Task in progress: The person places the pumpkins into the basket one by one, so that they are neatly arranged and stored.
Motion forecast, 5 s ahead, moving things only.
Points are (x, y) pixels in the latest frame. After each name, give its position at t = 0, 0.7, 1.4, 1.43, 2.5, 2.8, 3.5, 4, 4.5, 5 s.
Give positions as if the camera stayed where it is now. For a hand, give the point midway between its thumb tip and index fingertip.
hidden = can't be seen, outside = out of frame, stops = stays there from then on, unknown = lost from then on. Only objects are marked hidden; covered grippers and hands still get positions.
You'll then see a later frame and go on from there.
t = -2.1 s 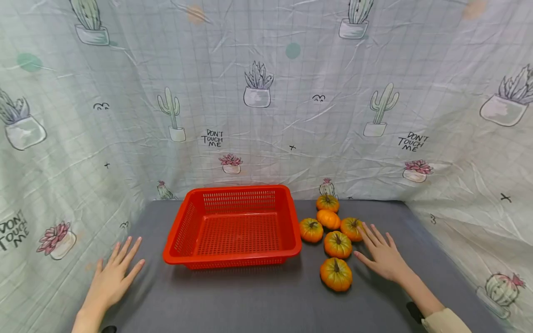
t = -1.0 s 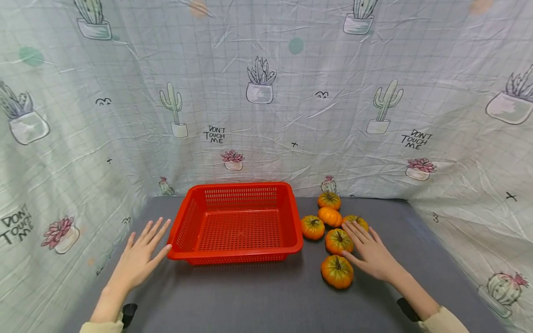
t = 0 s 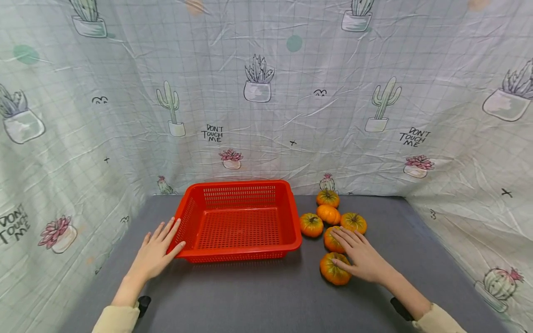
orange-green pumpkin: (336, 269) (336, 269) (335, 269) (335, 269) (337, 268) (337, 264) (335, 254) (329, 247) (325, 233) (314, 223)
right hand: (330, 247) (332, 268) (331, 270) (330, 270) (329, 268) (331, 265) (327, 255) (322, 247) (319, 236) (308, 225)

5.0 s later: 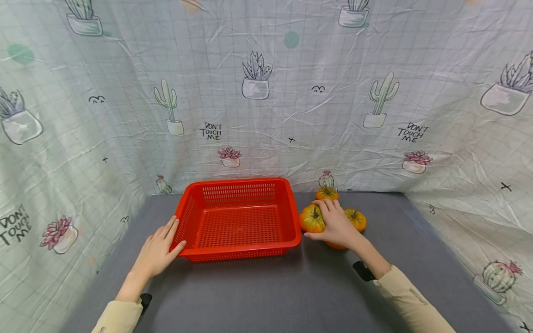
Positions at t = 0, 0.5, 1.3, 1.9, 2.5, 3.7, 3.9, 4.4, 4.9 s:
orange-green pumpkin: (314, 219) (303, 214) (285, 203) (275, 197) (271, 196) (269, 203) (269, 205) stops
right hand: (308, 221) (295, 214) (280, 202) (271, 197) (267, 196) (265, 204) (266, 206) (267, 207) (271, 202)

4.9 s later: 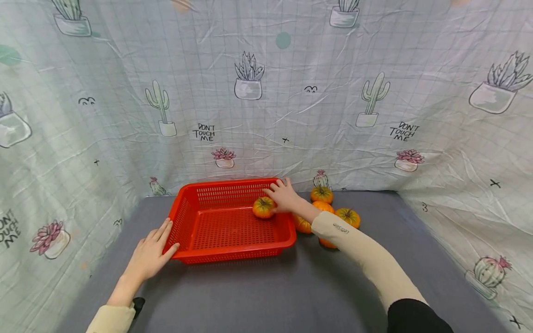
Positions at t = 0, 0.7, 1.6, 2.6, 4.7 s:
right hand: (265, 202) (281, 212) (322, 220) (328, 233) (322, 234)

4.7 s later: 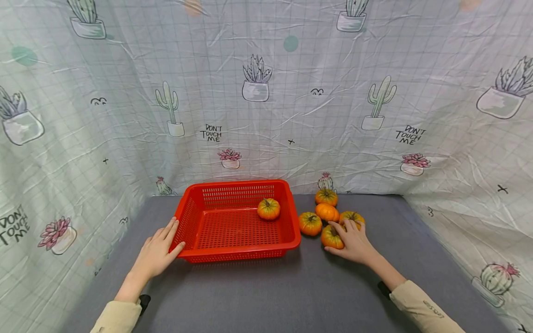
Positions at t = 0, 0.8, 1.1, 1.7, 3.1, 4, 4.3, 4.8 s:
orange-green pumpkin: (334, 237) (323, 231) (317, 227) (306, 218) (275, 215) (270, 221) (270, 223) (270, 228)
right hand: (326, 236) (314, 230) (307, 226) (297, 218) (268, 215) (266, 220) (264, 222) (263, 229)

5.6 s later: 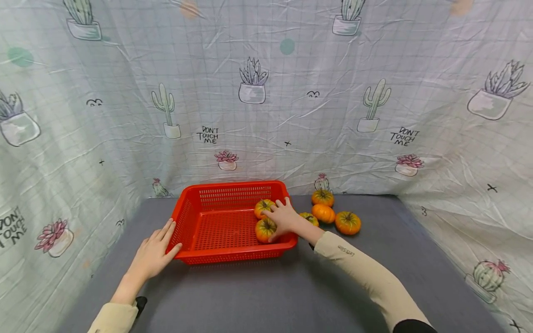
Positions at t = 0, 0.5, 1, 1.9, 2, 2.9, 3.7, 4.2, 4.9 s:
right hand: (263, 227) (281, 221) (311, 227) (351, 219) (350, 219) (343, 220) stops

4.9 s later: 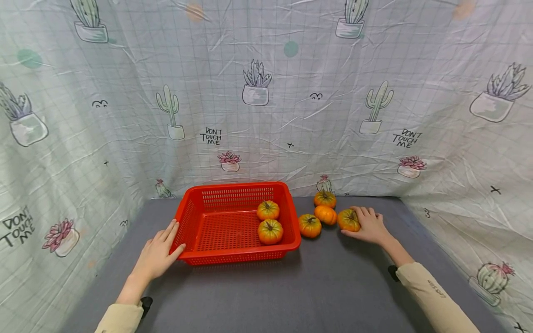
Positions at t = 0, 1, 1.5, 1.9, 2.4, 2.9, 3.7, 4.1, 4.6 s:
orange-green pumpkin: (350, 220) (327, 217) (314, 214) (306, 212) (291, 207) (275, 199) (249, 190) (244, 190) (242, 201)
right hand: (345, 220) (323, 217) (309, 214) (300, 212) (286, 207) (269, 199) (243, 188) (241, 189) (238, 200)

